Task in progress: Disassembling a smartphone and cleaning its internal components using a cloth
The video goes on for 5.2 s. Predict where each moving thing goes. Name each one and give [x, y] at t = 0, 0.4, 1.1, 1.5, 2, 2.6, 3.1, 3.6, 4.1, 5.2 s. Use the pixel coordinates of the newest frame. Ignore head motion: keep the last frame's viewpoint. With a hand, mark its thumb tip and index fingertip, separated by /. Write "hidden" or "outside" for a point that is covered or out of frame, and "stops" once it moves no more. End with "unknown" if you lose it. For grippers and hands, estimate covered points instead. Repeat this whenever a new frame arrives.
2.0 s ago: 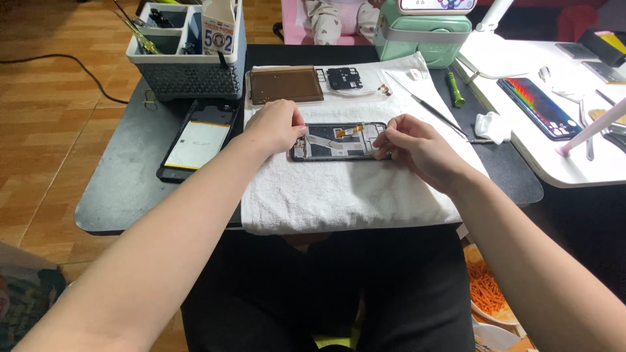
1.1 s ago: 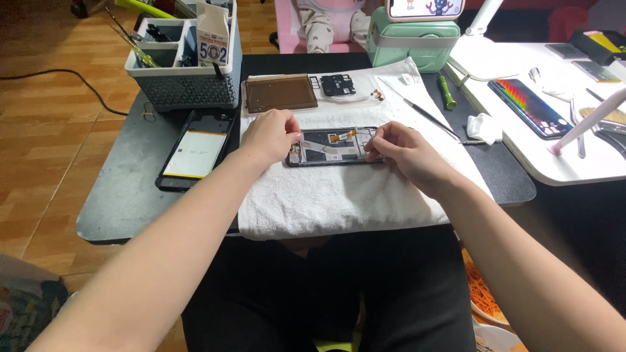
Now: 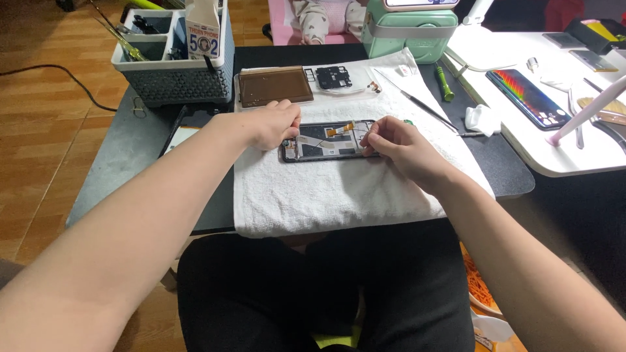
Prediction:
small dark circuit board: [290, 149] [290, 149] [290, 149] [290, 149] [290, 149] [290, 149] [290, 149] [290, 149] [290, 149] [341, 113]
left hand: [299, 135]/[292, 129] [299, 135]/[291, 131] [292, 136]/[292, 132] [290, 140]/[292, 132] [292, 125]/[290, 117] [321, 161]/[305, 122] [319, 168]/[300, 121] [315, 170]/[298, 123] [316, 171]/[284, 128] [309, 175]/[281, 126]
right hand: [365, 137]/[362, 141] [364, 139]/[361, 142] [365, 138]/[363, 142] [365, 139]/[363, 142] [386, 118]/[386, 118] [456, 119]/[456, 116] [430, 105]/[449, 88] [346, 128]/[349, 123] [319, 128]/[320, 114] [291, 151]/[297, 150]

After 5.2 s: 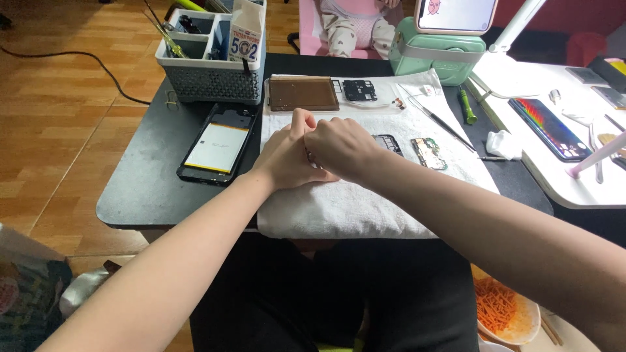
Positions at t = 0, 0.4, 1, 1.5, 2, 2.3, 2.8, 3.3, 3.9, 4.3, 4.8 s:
black smartphone body with screen: [377, 148] [359, 153] [372, 149] [363, 131] [355, 158] [350, 162] [338, 166] stops
white cleaning wipe: [504, 145] [504, 145] [504, 145] [512, 145] [520, 129] [483, 130] [387, 126] [345, 141] [305, 150] [292, 153] [286, 152]
small dark circuit board: [369, 124] [386, 116] [462, 158] stops
left hand: [336, 181]/[314, 131] [344, 179]/[317, 128] [353, 159]/[340, 130] [332, 146]/[332, 133] [329, 145]/[331, 146] [327, 140]/[319, 157] [373, 124]/[371, 132] [346, 143]/[344, 129] [315, 192]/[285, 127] stops
right hand: [318, 156]/[323, 156] [392, 125]/[391, 117] [501, 149]/[491, 151] [513, 151]/[521, 139] [528, 128]/[534, 129] [490, 124]/[502, 110] [394, 139]/[388, 111] [327, 145]/[330, 126] [306, 157]/[306, 144] [309, 158]/[297, 147] [302, 159]/[288, 148]

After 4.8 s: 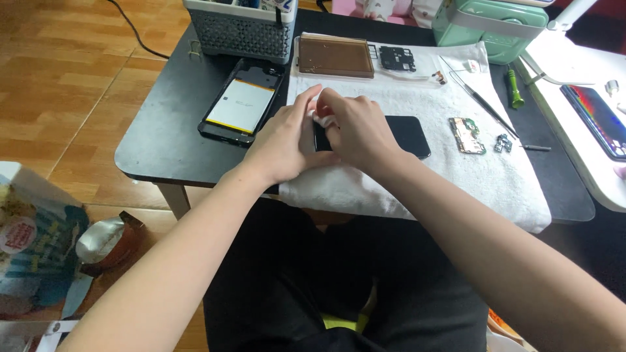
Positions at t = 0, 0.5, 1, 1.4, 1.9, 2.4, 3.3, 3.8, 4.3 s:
white cleaning wipe: [322, 115] [328, 130] [337, 139] [341, 144] [345, 144] [356, 143] [381, 144] [374, 131] [358, 119]
left hand: [342, 165]/[319, 88] [342, 165]/[319, 90] [340, 167]/[319, 93] [318, 107]/[323, 99] [305, 80]/[313, 95] [311, 89]/[311, 90] [317, 129]/[316, 98] [307, 126]/[318, 99] [301, 133]/[319, 97]
right hand: [332, 127]/[319, 113] [339, 136]/[324, 124] [345, 148]/[329, 135] [351, 152]/[338, 140] [353, 152]/[339, 140] [365, 152]/[351, 140] [390, 152]/[383, 142] [378, 139]/[371, 126] [362, 127]/[357, 114]

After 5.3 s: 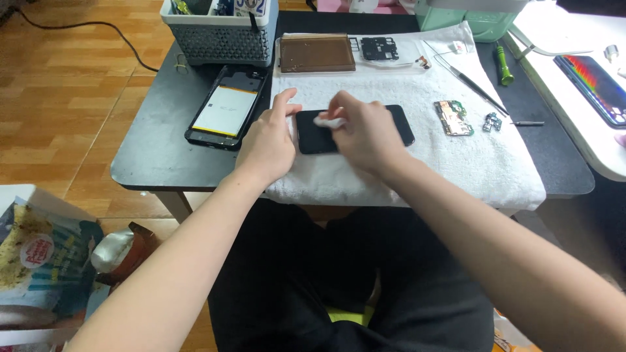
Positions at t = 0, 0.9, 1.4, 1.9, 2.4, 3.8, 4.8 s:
white cleaning wipe: [329, 121] [329, 128] [328, 120] [314, 111] [330, 114] [350, 135] [375, 122]
left hand: [284, 128]/[294, 95] [282, 135]/[292, 92] [281, 137]/[292, 92] [277, 140]/[290, 90] [276, 143]/[291, 91] [276, 137]/[290, 90] [274, 136]/[291, 91]
right hand: [336, 132]/[329, 119] [337, 134]/[329, 122] [336, 128]/[330, 115] [321, 119]/[315, 105] [342, 120]/[333, 107] [362, 144]/[349, 131] [384, 135]/[374, 122]

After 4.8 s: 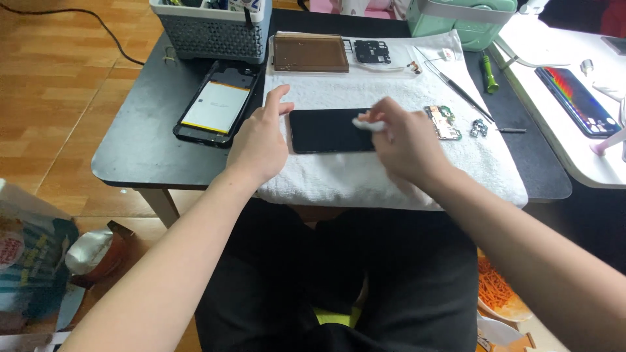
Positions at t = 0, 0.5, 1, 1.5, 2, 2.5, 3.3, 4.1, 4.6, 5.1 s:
white cleaning wipe: [369, 124] [356, 111] [350, 115] [355, 120] [337, 123] [304, 107] [318, 125] [357, 141] [370, 159] [391, 151]
right hand: [377, 137]/[368, 125] [359, 123]/[354, 109] [355, 128]/[348, 114] [360, 139]/[353, 123] [344, 136]/[338, 121] [315, 111]/[302, 100] [326, 138]/[306, 128] [374, 145]/[346, 130] [384, 159]/[358, 145] [404, 159]/[375, 148]

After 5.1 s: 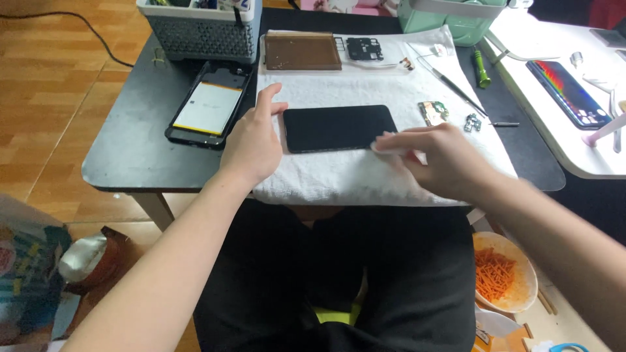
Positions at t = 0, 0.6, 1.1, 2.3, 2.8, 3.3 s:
white cleaning wipe: [386, 148] [399, 143] [378, 124] [306, 135] [423, 108] [299, 115]
left hand: [263, 133]/[279, 89] [265, 132]/[279, 89] [263, 132]/[277, 88] [259, 121]/[267, 82] [259, 120]/[269, 84] [259, 123]/[261, 81]
right hand: [399, 155]/[370, 145] [418, 150]/[391, 139] [382, 136]/[380, 129] [305, 126]/[301, 121] [413, 107]/[414, 92] [299, 115]/[298, 108]

